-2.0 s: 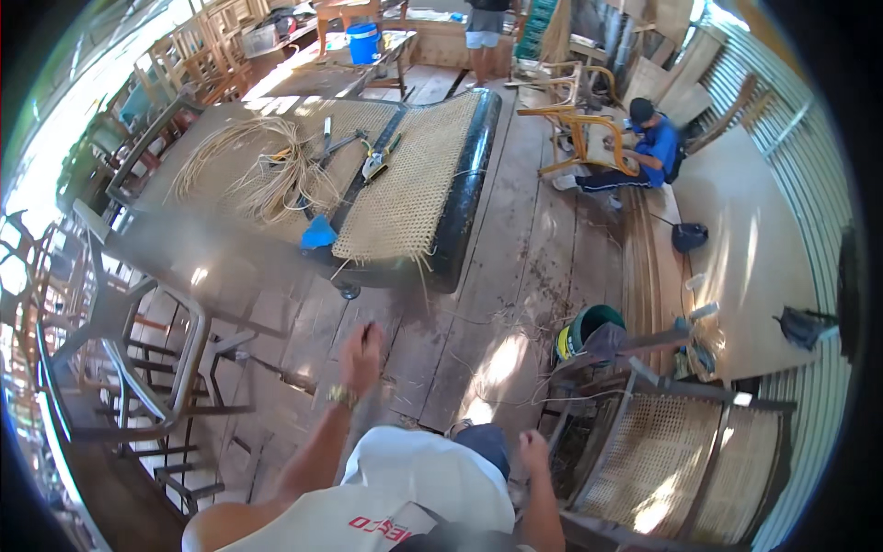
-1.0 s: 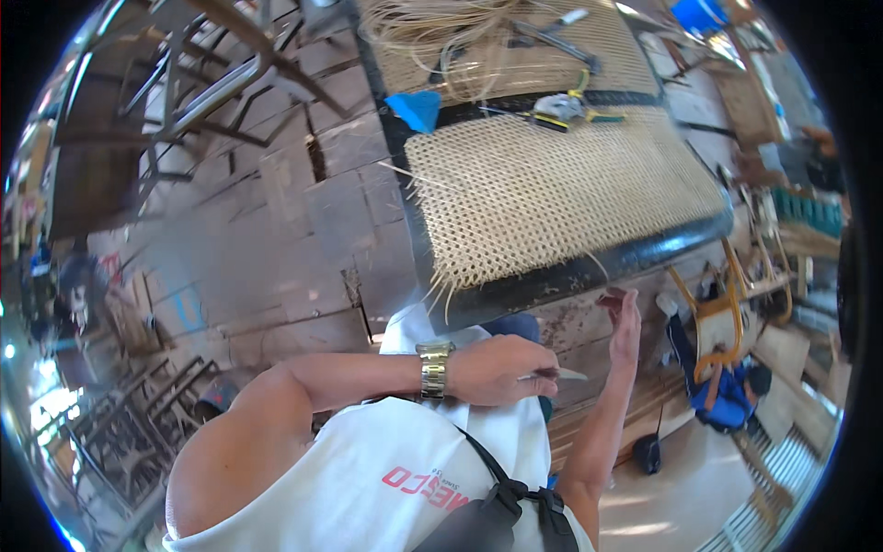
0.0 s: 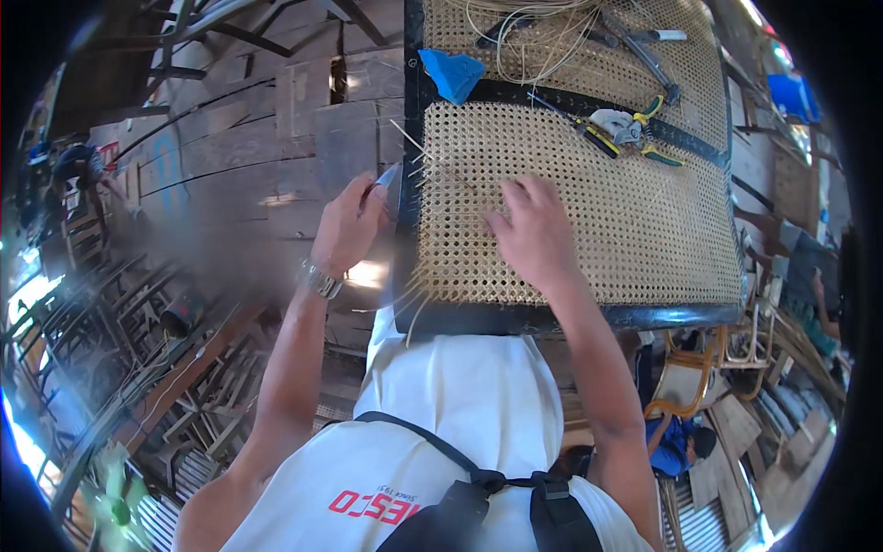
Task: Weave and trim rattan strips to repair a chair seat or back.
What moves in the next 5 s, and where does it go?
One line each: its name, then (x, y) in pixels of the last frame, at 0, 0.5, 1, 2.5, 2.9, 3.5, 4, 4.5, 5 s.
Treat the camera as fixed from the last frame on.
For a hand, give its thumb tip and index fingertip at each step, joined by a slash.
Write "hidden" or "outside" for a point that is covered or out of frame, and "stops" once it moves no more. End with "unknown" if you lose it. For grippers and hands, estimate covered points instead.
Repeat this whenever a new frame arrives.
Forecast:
small metal knife: (381, 182) (399, 150) (453, 189) (461, 185) (454, 174) (439, 155) (444, 166) (448, 176) (449, 179)
short rattan strip: (577, 293) (485, 183) (479, 194) (483, 188) (486, 188) hidden hidden (475, 185) (470, 183)
left hand: (381, 191)/(382, 196) (389, 155)/(387, 156) (445, 182)/(433, 183) (469, 192)/(437, 190) (346, 80)/(329, 81) (451, 175)/(434, 166) (395, 105)/(376, 113) (436, 171)/(427, 169) (440, 186)/(442, 177)
right hand: (492, 210)/(506, 187) (513, 139)/(509, 142) (497, 188)/(506, 193) (477, 192)/(481, 192) (477, 191)/(478, 180) (464, 185)/(460, 171) (464, 137)/(462, 141) (496, 177)/(503, 181) (488, 174)/(495, 176)

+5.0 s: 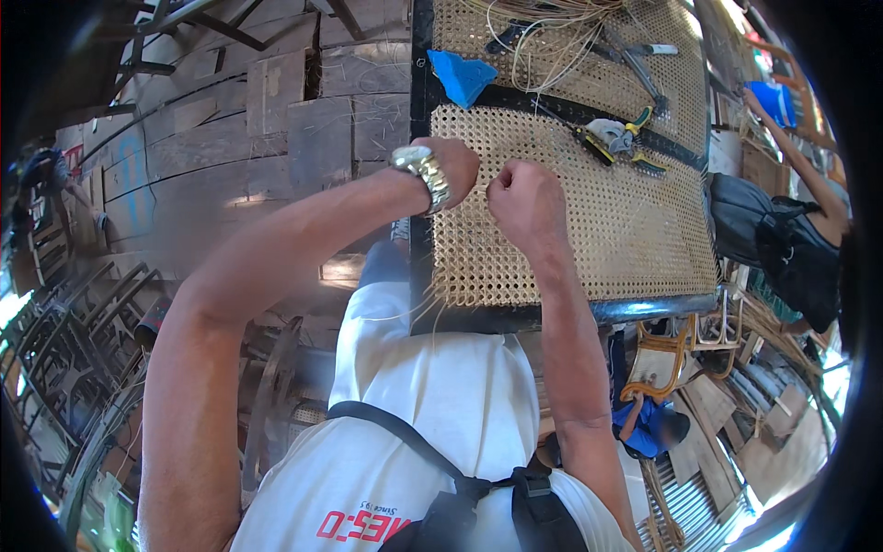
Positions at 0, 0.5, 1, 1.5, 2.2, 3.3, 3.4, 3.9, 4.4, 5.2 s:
small metal knife: (455, 183) (455, 186) (446, 179) (437, 172) hidden (437, 169) (439, 170) hidden hidden (434, 166)
short rattan strip: (477, 188) (472, 187) (492, 178) (468, 180) (472, 185) (460, 175) (460, 176) (461, 177) (457, 172) (452, 165)
left hand: (446, 189)/(446, 180) (472, 172)/(441, 181) (320, 62)/(296, 71) (435, 167)/(426, 163) (451, 180)/(441, 174) (434, 163)/(422, 160) (437, 167)/(425, 164) (432, 175)/(428, 169) (421, 134)/(391, 132) (420, 158)/(415, 152)
right hand: (500, 181)/(504, 183) (480, 183)/(486, 187) (478, 178)/(479, 169) (483, 159)/(490, 167) (488, 178)/(493, 183) (478, 159)/(487, 158) (477, 166)/(487, 168) (478, 168)/(484, 171) (465, 181)/(472, 177) (462, 154)/(469, 162)

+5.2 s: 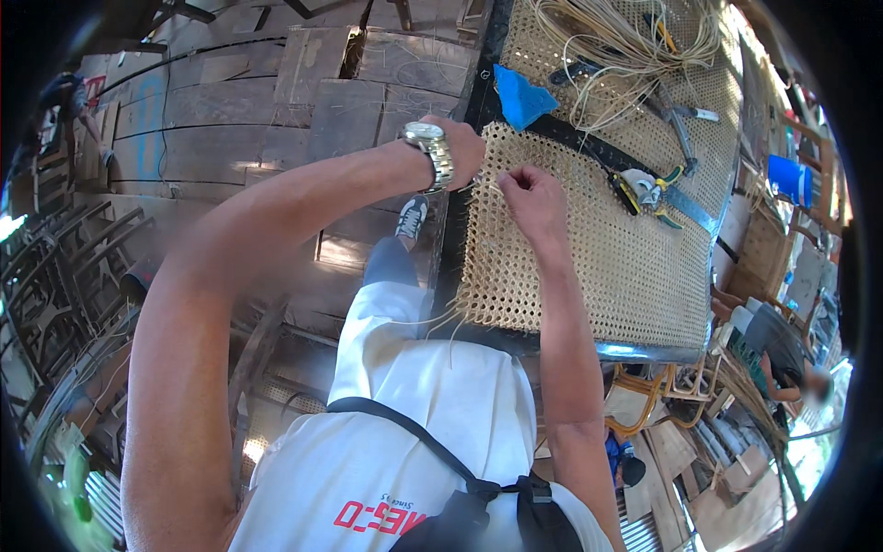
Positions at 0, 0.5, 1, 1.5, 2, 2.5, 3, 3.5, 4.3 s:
small metal knife: (473, 179) hidden hidden hidden hidden (446, 134) (449, 125) (485, 230) hidden
short rattan strip: (491, 182) (493, 183) (491, 187) (489, 190) (489, 184) (508, 185) (475, 152) (473, 171) (454, 153)
left hand: (463, 169)/(457, 161) (465, 171)/(463, 167) (471, 177)/(460, 173) (464, 174)/(456, 175) (480, 184)/(455, 174) (466, 144)/(445, 156) (470, 131)/(462, 134) (465, 229)/(482, 221) (441, 131)/(432, 130)
right hand: (504, 174)/(507, 183) (509, 187)/(512, 191) (504, 183)/(511, 189) (502, 190)/(504, 193) (497, 187)/(500, 189) (507, 184)/(509, 176) (475, 166)/(477, 160) (481, 175)/(472, 166) (474, 184)/(474, 181)

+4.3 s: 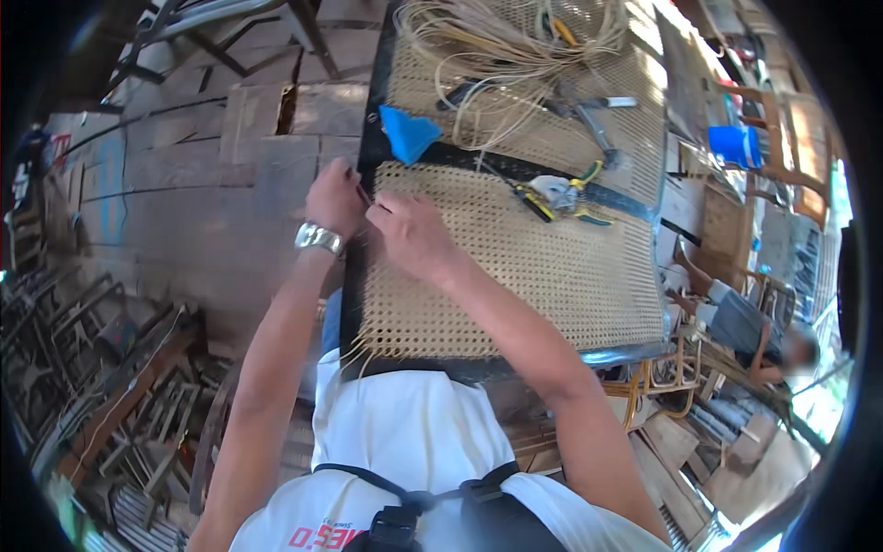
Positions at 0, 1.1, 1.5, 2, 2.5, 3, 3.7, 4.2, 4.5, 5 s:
small metal knife: hidden (354, 192) (362, 185) (368, 166) (361, 165) (362, 161) (365, 209) (360, 210) stops
yellow and green pruning shears: (579, 197) (587, 225) (596, 271) (418, 254) (394, 232) (398, 239) (506, 208) stops
black and yellow screwdriver: (526, 195) (526, 195) (526, 195) (526, 195) (526, 195) (526, 195) (526, 195) (526, 195) (523, 193) (576, 203)
short rattan strip: (366, 196) (372, 188) (379, 194) (385, 189) (384, 188) hidden hidden hidden hidden hidden
left hand: (356, 176)/(348, 176) (374, 194)/(367, 192) (379, 192)/(374, 189) (386, 187)/(377, 189) (384, 186)/(376, 188) (365, 167)/(361, 176) (383, 211)/(383, 195) (383, 216)/(372, 197) (381, 216)/(375, 199) (376, 212)/(358, 196)
right hand: (382, 224)/(383, 220) (593, 246)/(597, 207) (598, 286)/(606, 261) (452, 229)/(416, 262) (417, 207)/(394, 236) (416, 217)/(406, 245) (559, 210)/(569, 203) (529, 197)/(536, 183) (534, 204)/(542, 182) (574, 208)/(579, 196)

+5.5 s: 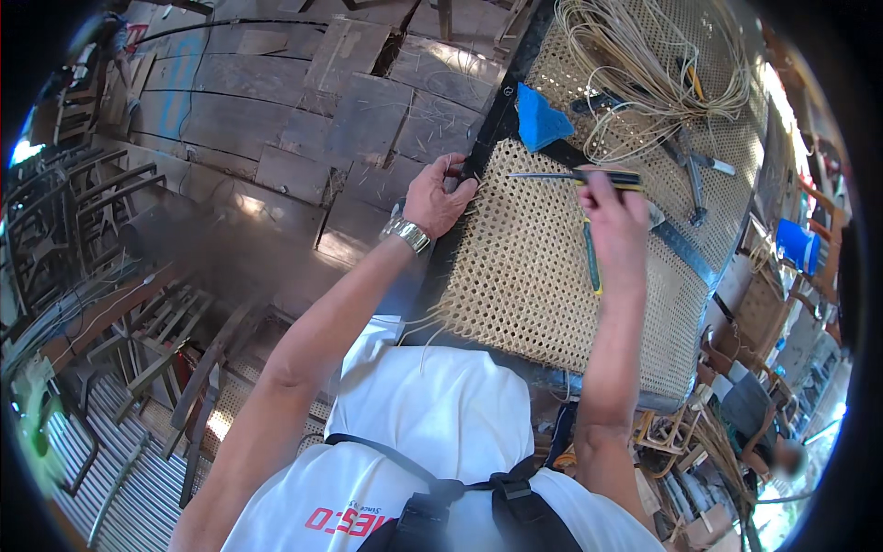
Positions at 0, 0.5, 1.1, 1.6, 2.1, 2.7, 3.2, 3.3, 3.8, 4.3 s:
black and yellow screwdriver: (585, 177) (547, 172) (509, 147) (492, 155) (560, 156) (545, 158) (546, 163) (550, 165) (559, 175) (570, 171)
left hand: (475, 184)/(459, 158) (477, 185)/(459, 171) (479, 188)/(468, 169) (484, 184)/(483, 173) (468, 181)/(466, 169) (465, 185)/(457, 176) (474, 179)/(463, 162) (469, 185)/(459, 173) stops
right hand: (602, 172)/(598, 169) (559, 169)/(561, 168) (496, 162)/(520, 145) (492, 145)/(514, 130) (555, 138)/(556, 147) (534, 141)/(537, 150) (535, 147)/(537, 154) (538, 151)/(538, 157) (546, 165)/(542, 165) (561, 161)/(562, 164)

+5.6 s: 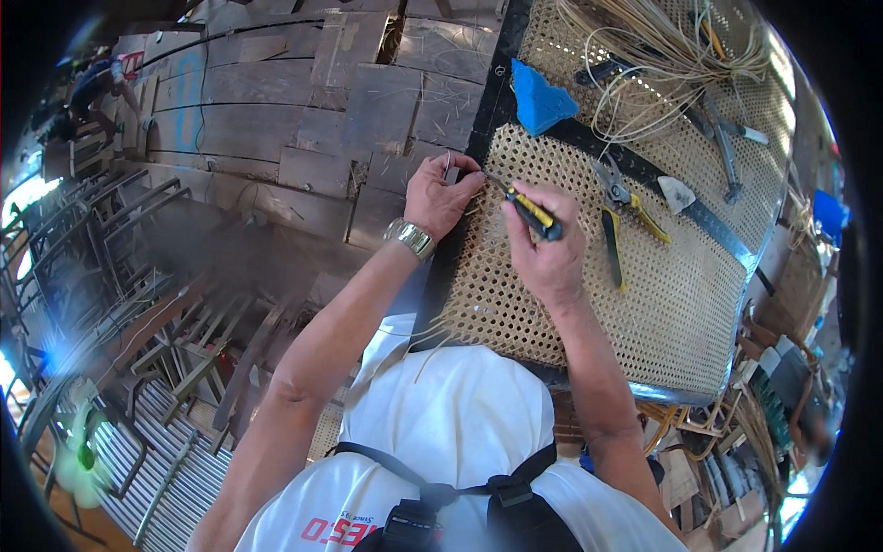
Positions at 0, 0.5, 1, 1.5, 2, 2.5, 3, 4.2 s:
small metal knife: (451, 174) (452, 169) (450, 173) (459, 169) (460, 155) (467, 143) (480, 151) (475, 148)
black and yellow screwdriver: (524, 207) (488, 169) (593, 170) (561, 172) (557, 184) (552, 193) (552, 194) (502, 157)
left hand: (479, 178)/(470, 171) (476, 174)/(472, 161) (472, 181)/(469, 162) (481, 177)/(487, 172) (475, 175)/(487, 169) (481, 171)/(490, 165) (484, 169)/(487, 161) (479, 158)/(491, 161)
right hand: (505, 209)/(534, 193) (481, 162)/(503, 150) (608, 159)/(604, 161) (565, 160)/(566, 163) (561, 171)/(560, 177) (566, 184)/(556, 187) (569, 183)/(559, 189) (479, 159)/(506, 153)

